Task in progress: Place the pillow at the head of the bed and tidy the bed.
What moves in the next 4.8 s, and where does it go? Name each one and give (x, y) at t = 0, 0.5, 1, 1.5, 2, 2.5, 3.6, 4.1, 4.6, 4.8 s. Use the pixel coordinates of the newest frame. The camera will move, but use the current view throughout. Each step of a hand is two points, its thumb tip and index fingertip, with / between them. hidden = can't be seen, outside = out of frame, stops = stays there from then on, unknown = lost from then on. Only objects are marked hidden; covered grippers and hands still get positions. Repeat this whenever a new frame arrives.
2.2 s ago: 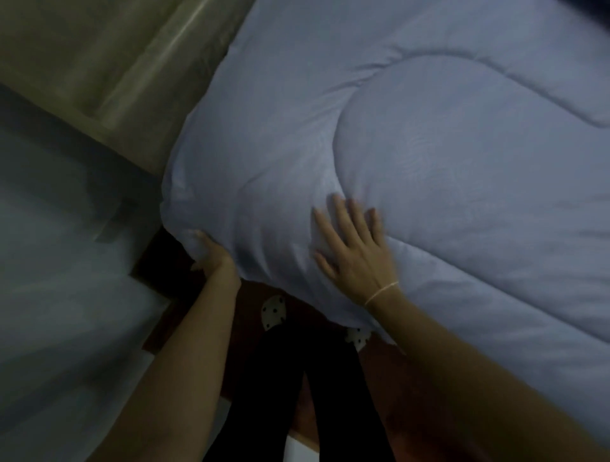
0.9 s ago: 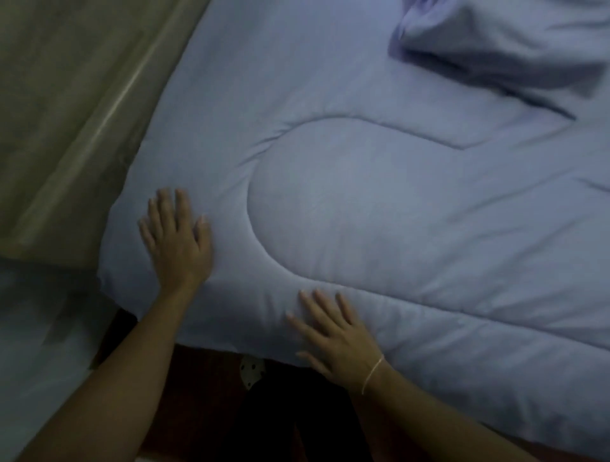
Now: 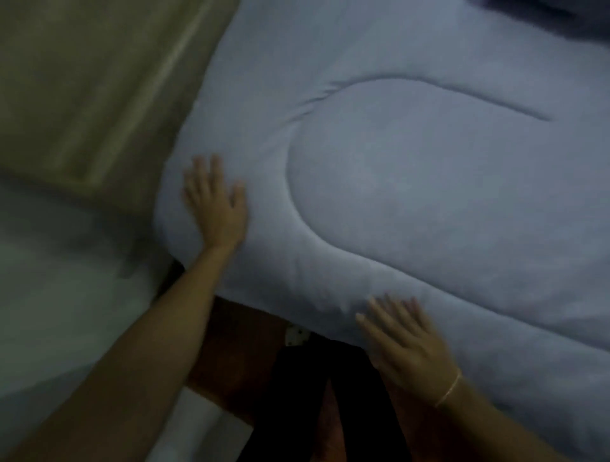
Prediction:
lavender quilted comforter: (410, 191) (332, 179) (288, 187) (315, 175) (504, 152) (504, 152) (504, 152) outside outside outside
left hand: (237, 186)/(213, 163) (182, 246)/(175, 241) (154, 239)/(158, 248) (142, 273)/(137, 266) (265, 246)/(272, 218) (581, 309)/(606, 250) outside outside outside outside
right hand: (374, 338)/(360, 308) (265, 282)/(256, 247) (178, 227)/(166, 198) (235, 314)/(212, 297) (450, 279)/(490, 223) outside outside outside outside outside

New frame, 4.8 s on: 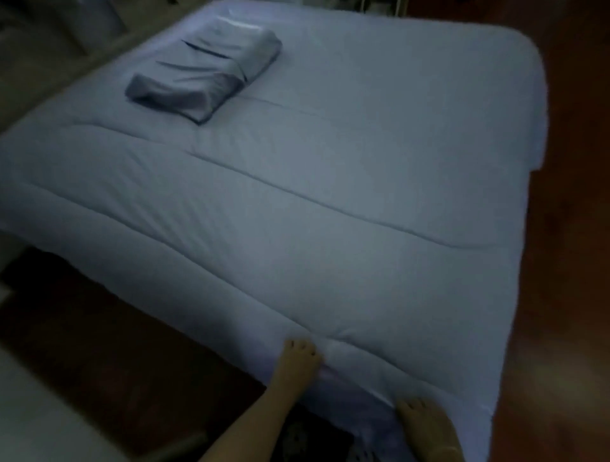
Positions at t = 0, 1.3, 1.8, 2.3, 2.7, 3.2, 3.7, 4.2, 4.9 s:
lavender quilted comforter: (315, 191) (367, 305) (393, 310) (386, 302) (359, 262) (303, 193) stops
left hand: (302, 392)/(301, 382) (420, 363)/(420, 333) (421, 363)/(422, 333) (418, 366)/(418, 336) (415, 402)/(404, 358) (443, 364)/(443, 326) (597, 332)/(575, 292) outside outside

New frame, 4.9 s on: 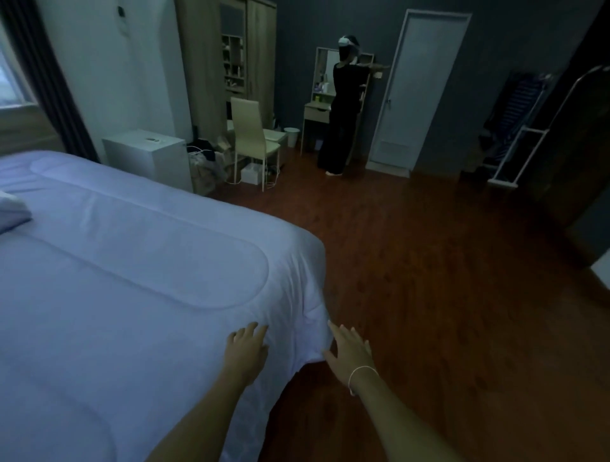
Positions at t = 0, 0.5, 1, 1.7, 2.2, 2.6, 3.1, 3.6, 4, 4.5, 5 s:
lavender quilted comforter: (143, 300) (143, 300) (143, 300) (231, 224) (246, 230) (239, 240) (237, 253) (239, 240) (4, 316) stops
left hand: (262, 369)/(262, 347) (264, 283)/(253, 273) (264, 230)/(250, 225) (267, 237)/(253, 240) (266, 237)/(254, 242) (287, 242)/(285, 258) (309, 261)/(304, 270) (294, 247)/(290, 250) (301, 245)/(286, 248) (274, 207)/(261, 207) (232, 156)/(225, 162)
right hand: (324, 345)/(333, 319) (309, 259)/(311, 246) (293, 217)/(291, 209) (283, 223)/(277, 219) (293, 220)/(290, 219) (297, 229)/(296, 231) (297, 230)/(308, 241) (298, 229)/(290, 224) (294, 227)/(282, 222) (271, 192)/(258, 188) (235, 157)/(224, 150)

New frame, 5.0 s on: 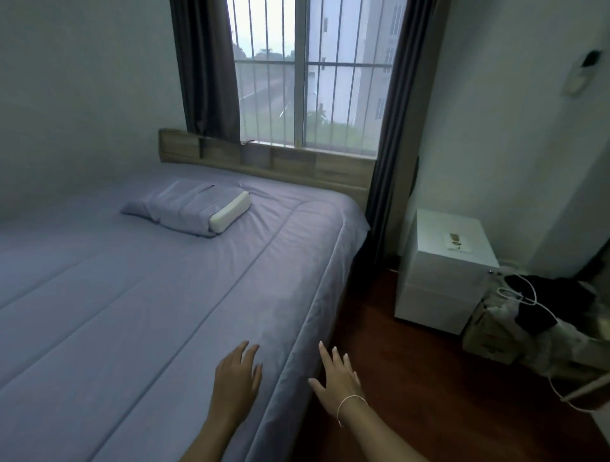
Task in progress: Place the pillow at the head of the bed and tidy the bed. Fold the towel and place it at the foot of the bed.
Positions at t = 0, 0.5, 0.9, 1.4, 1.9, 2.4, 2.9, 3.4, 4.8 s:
lavender quilted comforter: (162, 310) (162, 310) (162, 310) (162, 310) (162, 310) (162, 310) (313, 197) (324, 200) (327, 208)
left hand: (259, 367)/(255, 360) (315, 267)/(311, 261) (338, 221)/(332, 219) (326, 215)/(318, 211) (330, 207)/(322, 210) (336, 211)/(323, 213) (337, 205)/(328, 203) (346, 201)/(343, 201) (353, 204)/(348, 200)
right hand: (310, 376)/(323, 340) (354, 269)/(359, 250) (364, 225)/(367, 212) (347, 210)/(348, 201) (342, 200)/(340, 195) (335, 204)/(333, 201) (349, 207)/(353, 208) (363, 215)/(361, 216) (360, 225)/(359, 228)

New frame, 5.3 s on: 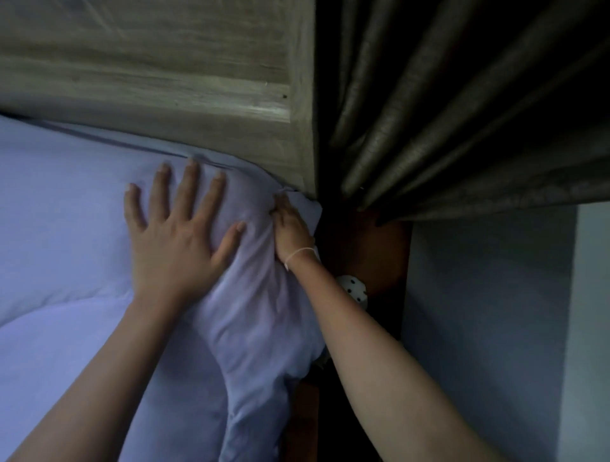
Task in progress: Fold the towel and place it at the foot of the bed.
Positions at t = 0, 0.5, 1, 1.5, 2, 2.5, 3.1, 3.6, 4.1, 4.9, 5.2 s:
lavender quilted comforter: (143, 286) (152, 285) (136, 279) (34, 324) (29, 363) (10, 387) outside outside outside outside outside
left hand: (239, 226)/(216, 176) (234, 222)/(217, 178) (220, 188)/(210, 169) (39, 253)/(14, 220) (86, 325)/(35, 292) (260, 452)/(264, 408) (68, 452)/(14, 433) (115, 435)/(114, 402) outside outside outside
right hand: (273, 214)/(278, 196) (264, 215)/(278, 197) (272, 219)/(282, 208) (278, 207)/(292, 205) (284, 269)/(306, 244) (255, 259)/(275, 224) (56, 276)/(82, 210) outside (27, 274)/(35, 217) outside outside

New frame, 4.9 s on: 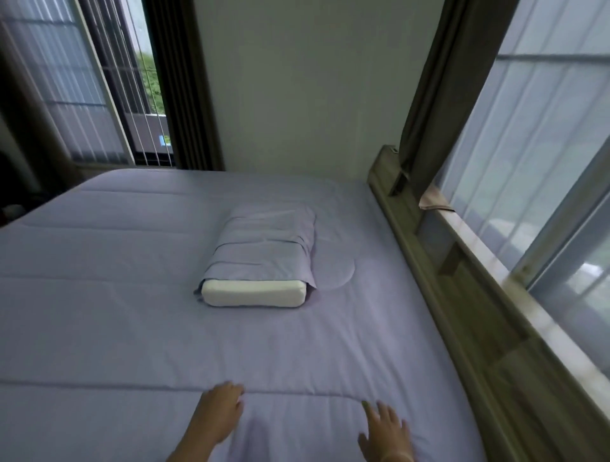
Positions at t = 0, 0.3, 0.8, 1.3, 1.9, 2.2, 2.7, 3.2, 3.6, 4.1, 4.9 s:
pillow in lavender pillowcase: (261, 252) (261, 252) (261, 252) (261, 252) (264, 252) (264, 251) (258, 281) (257, 270) (254, 296) (252, 331) (248, 348)
left hand: (240, 403)/(239, 404) (243, 354)/(248, 344) (229, 319)/(233, 309) (239, 297)/(232, 264) (246, 301)/(239, 273) (244, 293)/(238, 277) (220, 352)/(219, 321) (188, 297)/(175, 304) (154, 362)/(175, 338) (148, 421)/(150, 408) (135, 415)/(138, 393)
right hand: (352, 435)/(355, 392) (339, 396)/(346, 363) (314, 356)/(323, 328) (281, 299)/(286, 264) (285, 305)/(285, 276) (288, 298)/(287, 281) (296, 345)/(310, 315) (334, 292)/(333, 298) (343, 366)/(339, 366) (338, 433)/(339, 403) (330, 399)/(340, 381)

